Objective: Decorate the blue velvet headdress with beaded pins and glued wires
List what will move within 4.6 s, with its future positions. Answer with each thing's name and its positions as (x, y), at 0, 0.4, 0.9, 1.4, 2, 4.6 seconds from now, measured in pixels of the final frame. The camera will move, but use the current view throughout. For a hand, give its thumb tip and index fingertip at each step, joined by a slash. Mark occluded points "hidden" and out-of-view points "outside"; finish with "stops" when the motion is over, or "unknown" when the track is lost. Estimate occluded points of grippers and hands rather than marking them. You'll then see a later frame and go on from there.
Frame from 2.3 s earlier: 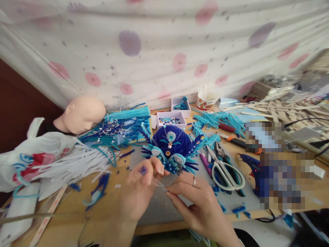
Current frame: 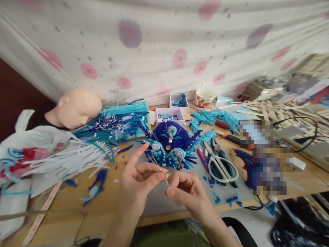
wire pins with dark blue beads: (157, 165) (164, 165) (166, 160) (170, 161) (167, 163) (209, 160)
left hand: (164, 169)/(147, 145) (162, 165)/(148, 154) (164, 162)/(156, 152) (165, 162)/(166, 150) (158, 154)/(163, 153) (186, 171)/(188, 180)
right hand: (165, 189)/(176, 198) (168, 178)/(176, 193) (173, 175)/(176, 190) (180, 171)/(181, 188) (173, 182)/(182, 194) (196, 162)/(198, 163)

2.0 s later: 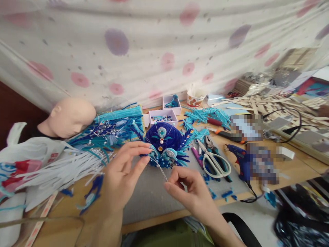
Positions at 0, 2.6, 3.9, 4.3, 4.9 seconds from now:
wire pins with dark blue beads: (157, 163) (197, 156) (174, 139) (173, 139) (175, 136)
left hand: (147, 155)/(151, 153) (176, 169)/(179, 177) unknown
right hand: (164, 181)/(173, 192) (184, 159)/(186, 160) (172, 140)/(174, 142) stops

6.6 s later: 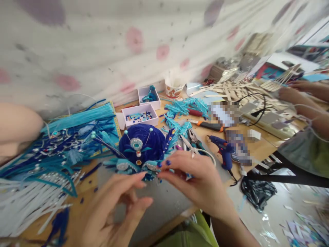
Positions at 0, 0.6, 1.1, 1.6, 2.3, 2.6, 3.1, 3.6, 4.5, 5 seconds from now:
wire pins with dark blue beads: (154, 170) (130, 190) (119, 185) (117, 184) (108, 186) (107, 187) (108, 185) (107, 184) (94, 194) (103, 198)
blue hot glue gun: (224, 148) (224, 148) (226, 147) (213, 209) (179, 212) (181, 209) (174, 212) (166, 217) (168, 214) (162, 228)
left hand: (147, 195)/(145, 181) (130, 186)/(121, 188) (109, 186)/(108, 184) (115, 180)/(112, 185) (113, 184)/(100, 187) (109, 183)/(97, 189) (110, 185)/(95, 186) (105, 179)/(98, 183) (84, 196)/(83, 196) (97, 202)/(96, 213)
right hand: (159, 173)/(160, 174) (233, 165)/(239, 169) (221, 149)/(230, 158) (187, 238)/(183, 215) outside/(169, 222) outside/(174, 218) outside/(163, 217) outside/(166, 221) (169, 246)/(159, 216) outside/(165, 225)

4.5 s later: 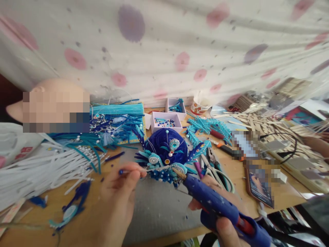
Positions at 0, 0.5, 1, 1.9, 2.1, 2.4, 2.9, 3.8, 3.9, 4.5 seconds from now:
wire pins with dark blue beads: (145, 171) (151, 177) (156, 180) (155, 178) (155, 177) (154, 175) (155, 178) (174, 172) (178, 175) (205, 191)
blue hot glue gun: (218, 205) (217, 209) (218, 209) (217, 205) (217, 205) (217, 206) (238, 195) (236, 168) stops
left hand: (140, 170)/(136, 170) (143, 179)/(147, 186) (146, 183)/(154, 192) (147, 181)/(152, 189) (146, 180)/(152, 188) (146, 179)/(150, 186) (146, 177)/(142, 181) (174, 170)/(164, 155) (177, 173)/(166, 154) (197, 185)/(203, 137)
right hand: (221, 229)/(193, 211) (228, 245)/(200, 219) (225, 241)/(204, 219) (215, 228)/(204, 214) (217, 227)/(202, 210) (218, 232)/(201, 212) (235, 187)/(222, 191) unknown

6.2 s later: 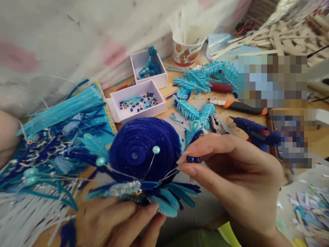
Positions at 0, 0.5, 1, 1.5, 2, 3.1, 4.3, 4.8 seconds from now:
wire pins with dark blue beads: (175, 170) (160, 179) (152, 184) (150, 182) (150, 178) (158, 185) stops
right hand: (175, 164)/(184, 156) (163, 169)/(166, 167) (156, 173)/(168, 159) (159, 166)/(163, 161) (157, 170)/(161, 155) (180, 149)/(184, 129) (160, 166)/(154, 159) unknown

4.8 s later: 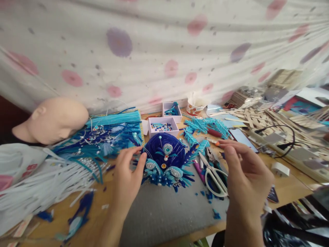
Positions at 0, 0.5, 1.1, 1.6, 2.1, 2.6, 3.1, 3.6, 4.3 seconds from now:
thin silver wire: hidden hidden hidden hidden hidden hidden (178, 203) (174, 204) (172, 187)
left hand: (144, 153)/(144, 150) (146, 152)/(147, 158) (130, 167)/(132, 162) (91, 223)/(95, 226) (83, 216)/(86, 218) (152, 201)/(157, 200) (170, 205)/(179, 206) (166, 204)/(169, 204) (171, 191)/(167, 179)
right hand: (227, 146)/(223, 147) (218, 153)/(216, 154) unknown

